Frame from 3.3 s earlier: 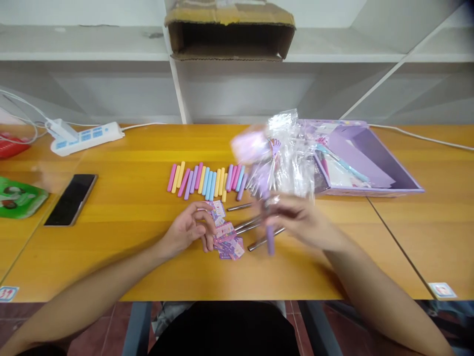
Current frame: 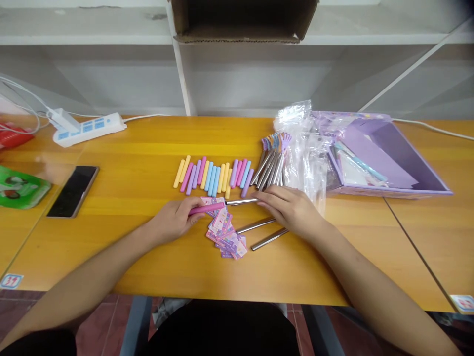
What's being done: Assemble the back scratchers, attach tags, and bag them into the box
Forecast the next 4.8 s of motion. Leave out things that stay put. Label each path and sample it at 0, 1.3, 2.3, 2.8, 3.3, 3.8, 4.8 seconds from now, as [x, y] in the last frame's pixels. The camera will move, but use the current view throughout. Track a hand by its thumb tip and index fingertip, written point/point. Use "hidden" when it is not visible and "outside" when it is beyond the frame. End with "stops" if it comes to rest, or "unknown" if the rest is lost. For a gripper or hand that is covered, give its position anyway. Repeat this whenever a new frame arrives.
pink handle grip: [207, 208] [214, 216] [207, 209] [207, 213] [206, 216] [206, 210] [140, 235]
telescopic back scratcher with pink claw: [253, 200] [249, 211] [245, 203] [235, 210] [232, 211] [239, 209] [285, 240]
left hand: [200, 213]/[203, 204] [207, 221]/[206, 218] [201, 212]/[201, 214] [205, 216]/[201, 218] [208, 218]/[203, 220] [208, 213]/[210, 208] [140, 238]/[164, 230]
right hand: [262, 203]/[252, 197] [253, 215]/[241, 206] [264, 205]/[255, 204] [257, 213]/[250, 213] [254, 216]/[251, 216] [251, 212]/[244, 208] [391, 229]/[370, 224]

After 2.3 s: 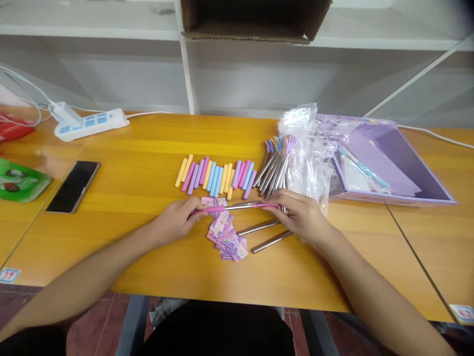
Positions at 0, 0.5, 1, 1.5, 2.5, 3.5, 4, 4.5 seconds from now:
pink handle grip: [210, 209] [211, 214] [210, 216] [209, 209] [143, 230] [139, 238] [142, 253] [208, 270]
telescopic back scratcher with pink claw: [252, 206] [247, 212] [246, 215] [245, 210] [277, 232] [269, 240] [267, 255] [245, 273]
left hand: [203, 211]/[202, 213] [207, 216]/[202, 218] [210, 218]/[204, 220] [210, 213]/[212, 208] [141, 236]/[165, 229] [141, 243]/[153, 236] [146, 256]/[154, 249] [216, 276]/[219, 271]
right hand: [268, 207]/[259, 206] [260, 215]/[253, 214] [256, 218]/[254, 217] [254, 214]/[246, 209] [395, 236]/[374, 230] unknown

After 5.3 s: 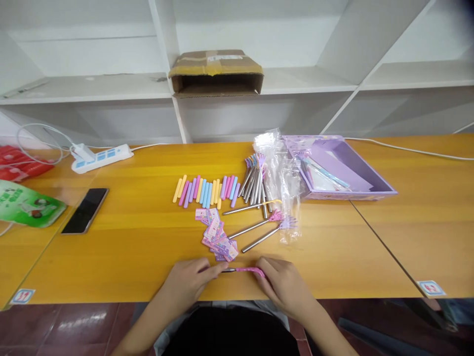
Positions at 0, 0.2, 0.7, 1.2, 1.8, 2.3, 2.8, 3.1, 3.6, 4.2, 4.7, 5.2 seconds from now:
pink handle grip: [207, 269] [205, 271] [142, 262] [145, 259] [145, 258] [198, 273] [210, 269] [209, 268] [210, 270] [146, 275] [146, 266] [169, 279]
telescopic back scratcher with pink claw: [238, 270] [236, 270] [267, 259] [261, 250] [263, 251] [251, 268] [241, 271] [243, 270] [245, 271] [273, 261] [265, 251] [267, 263]
left hand: [208, 274]/[226, 264] [202, 275]/[224, 265] [139, 258]/[160, 254] [151, 259]/[157, 256] [149, 260]/[155, 258] [190, 275]/[206, 274] [214, 273]/[223, 271] [217, 272]/[222, 272] [202, 272]/[226, 268] [146, 277]/[162, 269] [152, 266]/[165, 260] [170, 284]/[187, 275]
right hand: [256, 270]/[261, 280] [255, 271]/[260, 280] [362, 254]/[358, 257] [359, 251]/[351, 247] [364, 253]/[358, 253] [290, 273]/[287, 276] [261, 273]/[266, 286] [262, 271]/[267, 284] [267, 273]/[271, 283] [365, 255]/[360, 254] [356, 249]/[352, 249] [340, 258]/[333, 255]

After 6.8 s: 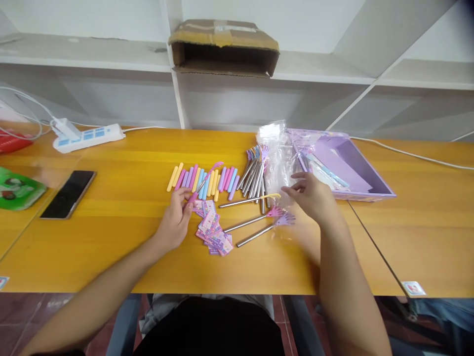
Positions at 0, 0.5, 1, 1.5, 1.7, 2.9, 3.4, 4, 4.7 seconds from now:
pink handle grip: [190, 202] [204, 222] [207, 221] [235, 218] [240, 233] [234, 239] [215, 212] [202, 221] [202, 221]
telescopic back scratcher with pink claw: [205, 179] [226, 193] [227, 197] [254, 185] [225, 201] [212, 222] [179, 195] [183, 194] [186, 193]
clear plastic bag: [281, 195] [257, 198] [203, 177] [144, 138] [134, 173] [173, 196] [161, 188] [187, 201] [189, 199]
left hand: [191, 203]/[190, 193] [213, 230]/[219, 226] [219, 234]/[217, 237] [197, 209]/[191, 210] [194, 204]/[186, 208] [205, 218]/[202, 211] [175, 188]/[173, 193] [216, 231]/[215, 231] [215, 232]/[214, 228]
right hand: [282, 185]/[292, 178] [262, 198]/[257, 191] [229, 214]/[228, 205] [244, 196]/[243, 187] [232, 212]/[225, 206] [222, 227]/[214, 217] [228, 222]/[220, 221] [212, 249]/[218, 236] [224, 241]/[217, 242]

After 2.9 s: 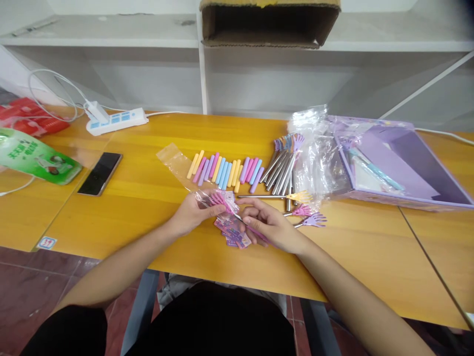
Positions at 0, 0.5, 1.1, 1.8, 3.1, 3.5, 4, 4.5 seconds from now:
pink handle grip: [256, 232] [237, 202] [222, 209] [223, 210] [231, 221] [232, 242] [220, 280] [219, 300]
telescopic back scratcher with pink claw: [233, 212] [201, 181] [204, 180] [208, 179] [214, 182] [217, 191] [223, 238] [225, 267]
clear plastic bag: [194, 182] [183, 173] [207, 188] [210, 186] [215, 190] [223, 206] [223, 250] [224, 270]
left hand: [227, 207]/[223, 199] [197, 173]/[195, 178] [238, 222]/[235, 221] [237, 222]/[235, 218] [238, 235]/[244, 223] [226, 211]/[234, 201] [227, 208]/[220, 210] [233, 222]/[229, 228]
right hand: [244, 218]/[235, 207] [251, 214]/[242, 212] [231, 239]/[238, 227] [245, 233]/[238, 233] [239, 227]/[245, 232] [240, 244]/[241, 247] [245, 231]/[243, 235] [237, 218]/[226, 205]

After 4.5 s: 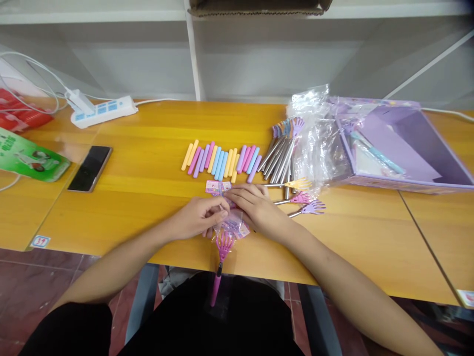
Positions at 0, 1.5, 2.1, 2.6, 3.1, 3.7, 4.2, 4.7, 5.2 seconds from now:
pink printed paper tag: hidden [238, 199] [232, 205] [232, 208] [232, 212] [234, 212] [233, 218] stops
left hand: [228, 214]/[225, 219] [232, 217]/[229, 212] [230, 217]/[234, 207] [228, 208]/[234, 208] [228, 209]/[231, 212] [229, 218]/[239, 207] [230, 222]/[235, 215] [230, 224]/[230, 202] [232, 223]/[233, 218]
right hand: [234, 209]/[222, 196] [244, 206]/[247, 202] [243, 208]/[240, 202] [238, 211]/[236, 203] [237, 211]/[241, 214] [243, 203]/[246, 207] [243, 203]/[248, 209] [245, 203]/[248, 210] [232, 225]/[231, 214]

